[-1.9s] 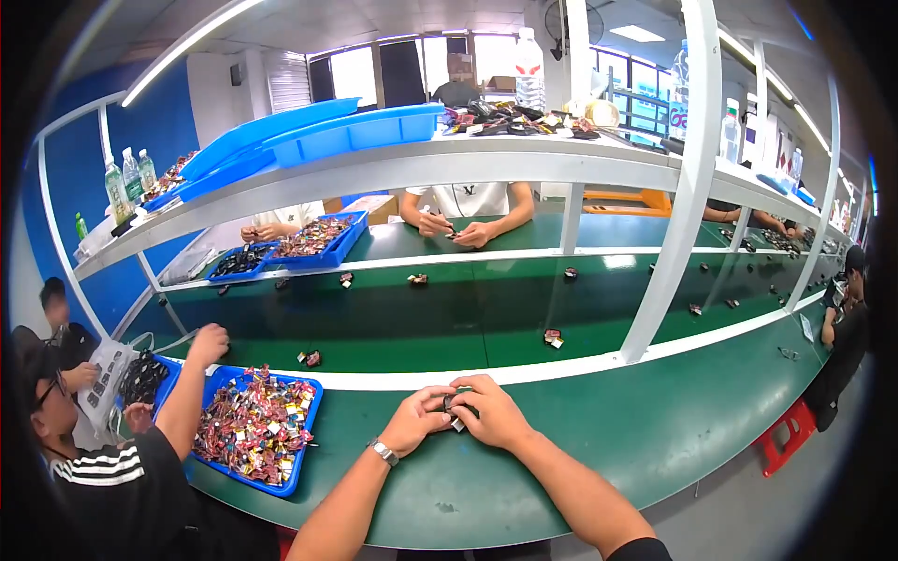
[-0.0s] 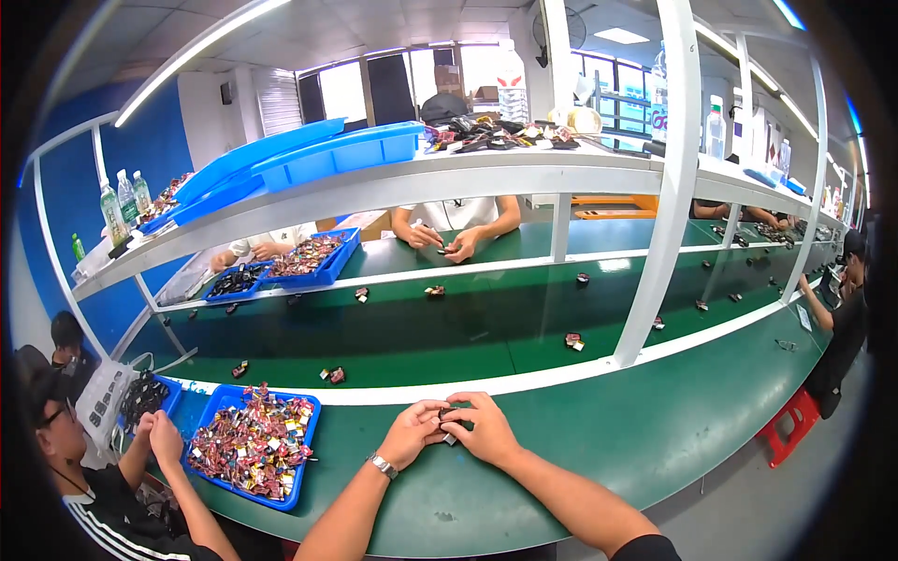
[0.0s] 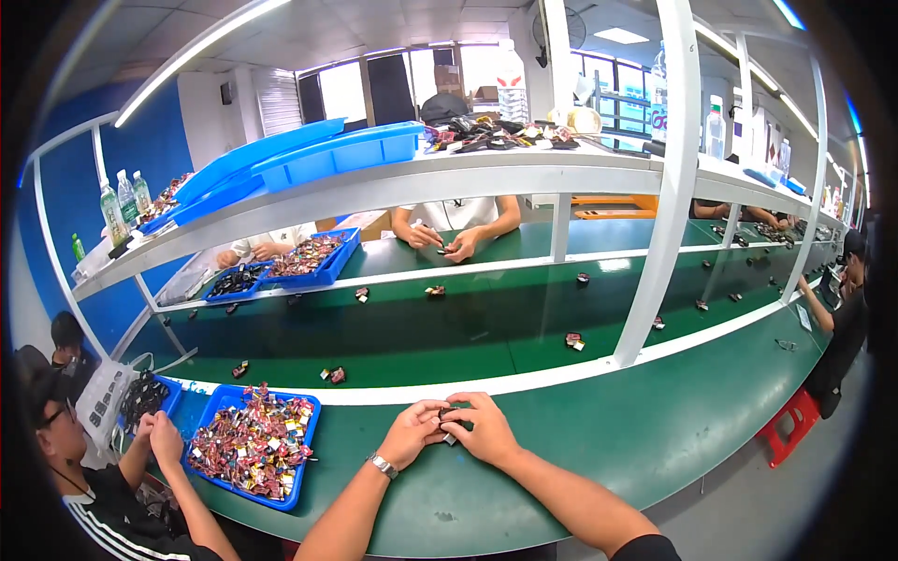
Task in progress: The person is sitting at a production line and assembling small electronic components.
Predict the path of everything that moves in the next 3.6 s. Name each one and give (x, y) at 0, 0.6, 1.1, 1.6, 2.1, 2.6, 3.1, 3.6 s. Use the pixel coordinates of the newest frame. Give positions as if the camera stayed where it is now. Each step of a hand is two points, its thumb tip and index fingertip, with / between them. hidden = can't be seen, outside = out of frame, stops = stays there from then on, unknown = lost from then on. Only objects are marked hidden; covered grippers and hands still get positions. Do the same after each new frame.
right hand: (448, 426)/(446, 418) (450, 425)/(445, 416) (449, 425)/(444, 417) (446, 427)/(438, 416) (448, 418)/(448, 411) (450, 419)/(447, 412) (448, 416)/(449, 412) (448, 420)/(449, 400)

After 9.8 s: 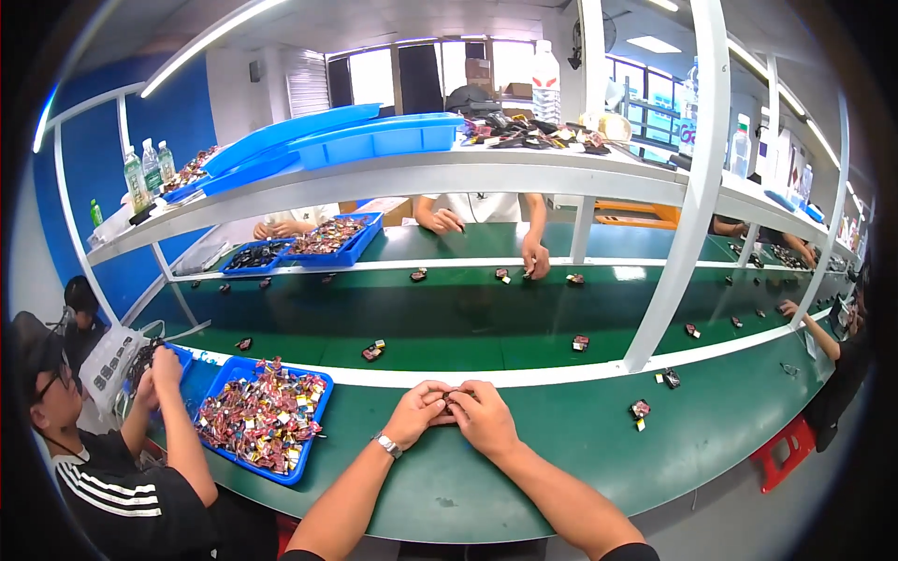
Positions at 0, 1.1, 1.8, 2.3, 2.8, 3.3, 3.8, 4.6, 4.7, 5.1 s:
small black component with red circuit board: (449, 403) (487, 351) (525, 342) stops
small black component with red circuit board: (373, 351) (373, 351) (374, 355) (446, 399) (446, 396) (449, 399) (451, 404) (455, 401) stops
left hand: (443, 401)/(449, 389) (438, 386)/(442, 382) (432, 381)/(433, 378) (451, 398)/(454, 385) (437, 392)/(445, 383) (447, 398)/(454, 383) (449, 403)/(458, 388) (447, 401)/(455, 388) stops
right hand: (453, 406)/(453, 395) (495, 341)/(498, 337) (417, 362)/(419, 335) (456, 403)/(465, 376) (461, 403)/(452, 386) (462, 403)/(460, 400) (460, 409)/(460, 405) (456, 408)/(453, 400) stops

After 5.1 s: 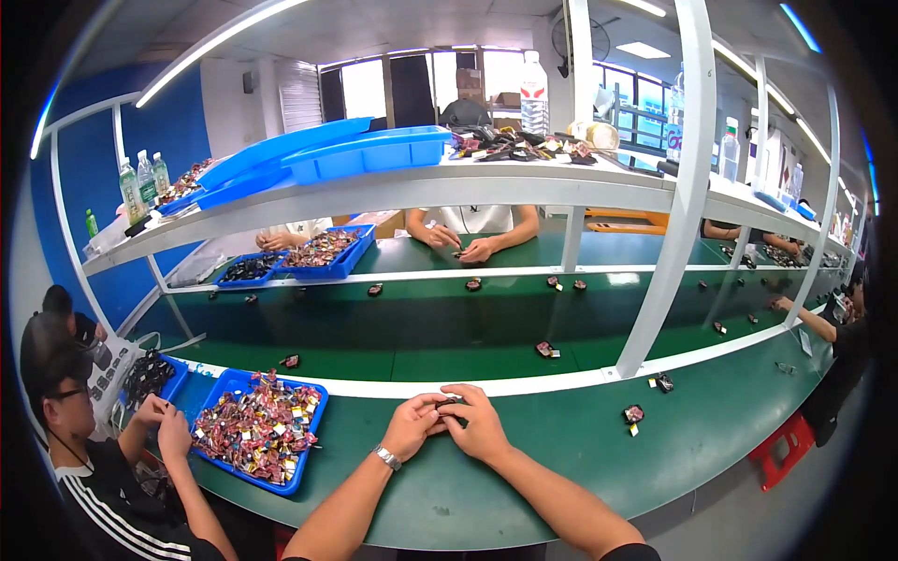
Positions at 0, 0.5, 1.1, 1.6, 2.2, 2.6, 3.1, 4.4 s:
small black component with red circuit board: (448, 407) (445, 408) (436, 409) (442, 411) (445, 410) (438, 410) (432, 335) (558, 365)
small black component with red circuit board: (290, 360) (290, 360) (290, 360) (290, 360) (290, 360) (290, 360) (290, 360) (437, 423)
right hand: (447, 417)/(443, 409) (449, 411)/(448, 403) (447, 410)/(447, 402) (451, 406)/(451, 393) (453, 407)/(454, 396) (450, 406)/(452, 395) (455, 342)/(461, 330) (462, 424)/(454, 391)

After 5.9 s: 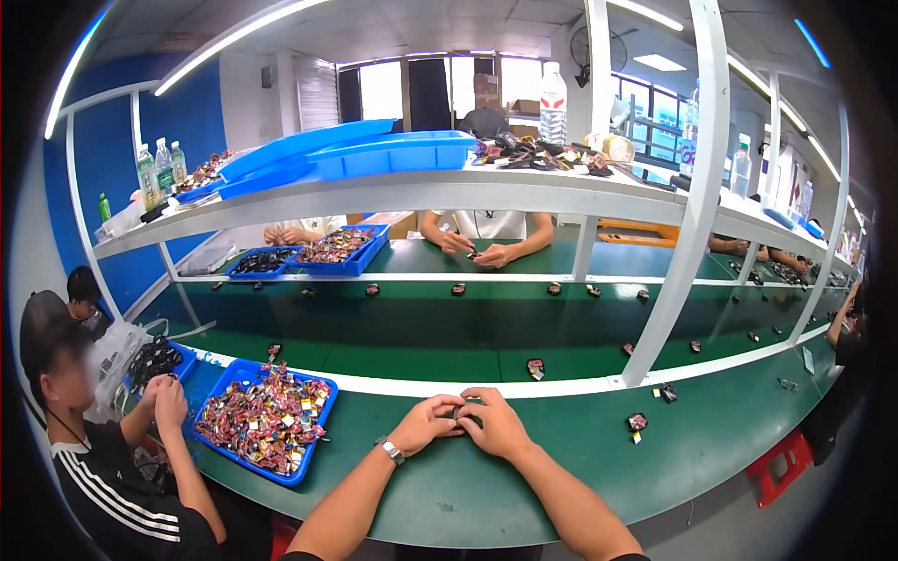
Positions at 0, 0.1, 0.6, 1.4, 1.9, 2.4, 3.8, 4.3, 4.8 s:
small black component with red circuit board: (459, 415) (460, 415) (459, 416) (457, 411) (455, 408) (454, 411) (494, 358) (537, 361) (537, 361)
small black component with red circuit board: (274, 352) (274, 352) (274, 352) (274, 352) (274, 352) (274, 352) (274, 352) (260, 352) (268, 327)
right hand: (464, 421)/(463, 418) (464, 426)/(462, 422) (460, 421)/(458, 415) (457, 419)/(455, 408) (460, 415)/(458, 406) (459, 413)/(460, 406) (481, 361)/(487, 352) (337, 359)/(358, 347) (347, 340)/(358, 321)

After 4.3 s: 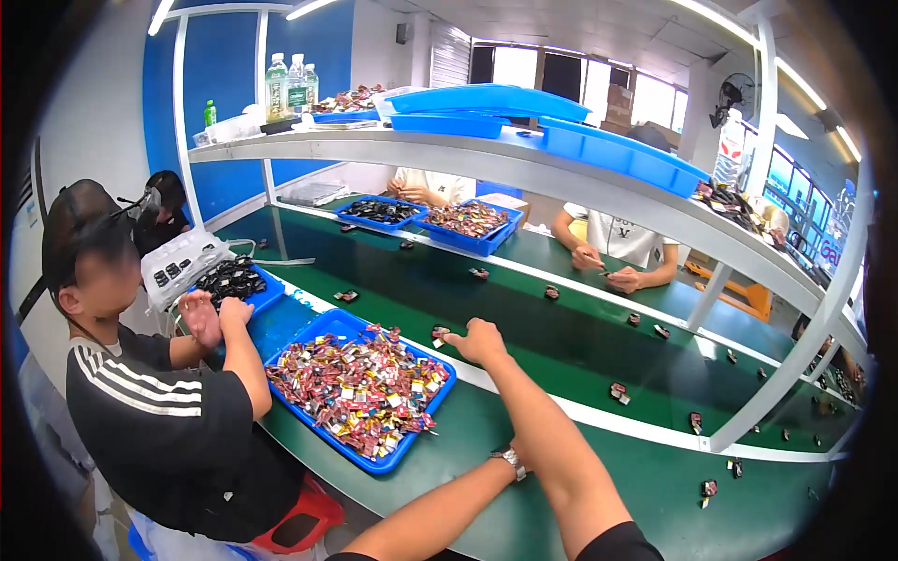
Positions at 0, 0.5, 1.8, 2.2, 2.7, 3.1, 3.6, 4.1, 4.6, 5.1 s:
small black component with red circuit board: (441, 334) (487, 316) (688, 467) (691, 463) (684, 458) (677, 459) (679, 459) (673, 459) (676, 455) (675, 451)
left hand: (579, 444)/(580, 438) (573, 438)/(574, 436) (557, 436)/(568, 420) (562, 438)/(571, 420) (570, 445)/(579, 424) (569, 441)/(577, 428) (569, 438)/(578, 428) (567, 436)/(577, 428) (565, 435)/(574, 426) (562, 432)/(571, 421)
right hand: (458, 341)/(482, 334) (479, 326)/(495, 309) (585, 446)/(586, 432) (582, 447)/(585, 440) (584, 445)/(584, 440) (581, 450)/(583, 446) (576, 449)/(578, 443) (575, 448)/(574, 438) stops

